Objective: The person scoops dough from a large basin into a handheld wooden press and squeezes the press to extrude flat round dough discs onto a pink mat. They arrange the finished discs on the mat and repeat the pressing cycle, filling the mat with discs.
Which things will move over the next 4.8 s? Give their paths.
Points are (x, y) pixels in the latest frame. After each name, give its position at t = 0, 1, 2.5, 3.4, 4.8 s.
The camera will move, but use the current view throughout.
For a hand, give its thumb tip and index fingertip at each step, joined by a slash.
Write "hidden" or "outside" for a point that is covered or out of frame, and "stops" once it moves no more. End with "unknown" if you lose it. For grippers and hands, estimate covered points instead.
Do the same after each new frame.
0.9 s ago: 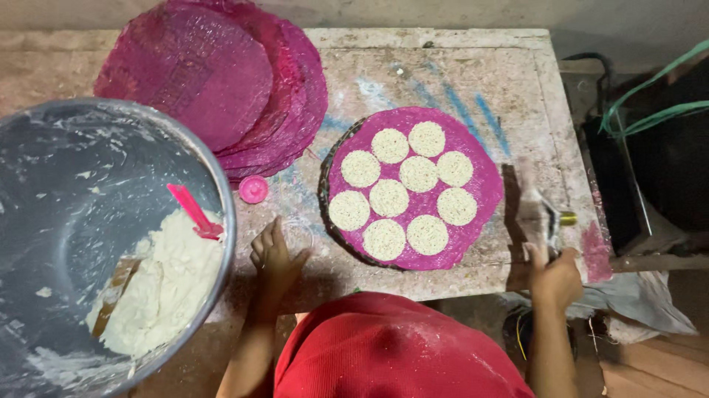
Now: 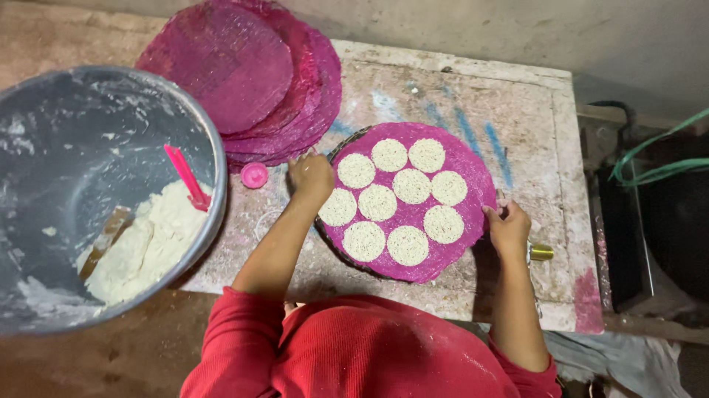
pink mat with dough discs: (405, 201) (523, 118) (510, 120) stops
empty purple-pink mesh mat: (216, 69) (216, 69) (218, 54) (393, 194) (401, 185)
handheld dough press: (532, 254) (532, 254) (533, 240) (543, 242) (323, 278)
left hand: (329, 164)/(322, 162) (496, 50)/(503, 51) (244, 73)/(245, 72) (384, 265)/(395, 242) (334, 284)/(345, 251)
right hand: (482, 199)/(492, 197) (630, 78)/(638, 80) (509, 256)/(555, 250) (516, 266)/(555, 260) (392, 289)/(385, 249)

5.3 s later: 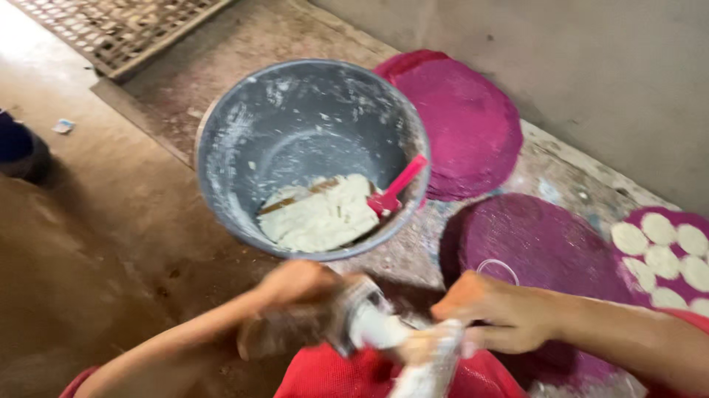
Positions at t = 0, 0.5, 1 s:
handheld dough press: (371, 326) (259, 190) (213, 173)
left hand: (351, 305)/(364, 293) (274, 221)/(283, 215) (238, 162)/(203, 131)
right hand: (461, 354)/(460, 331) (326, 138)/(305, 127) (297, 170)/(310, 168)

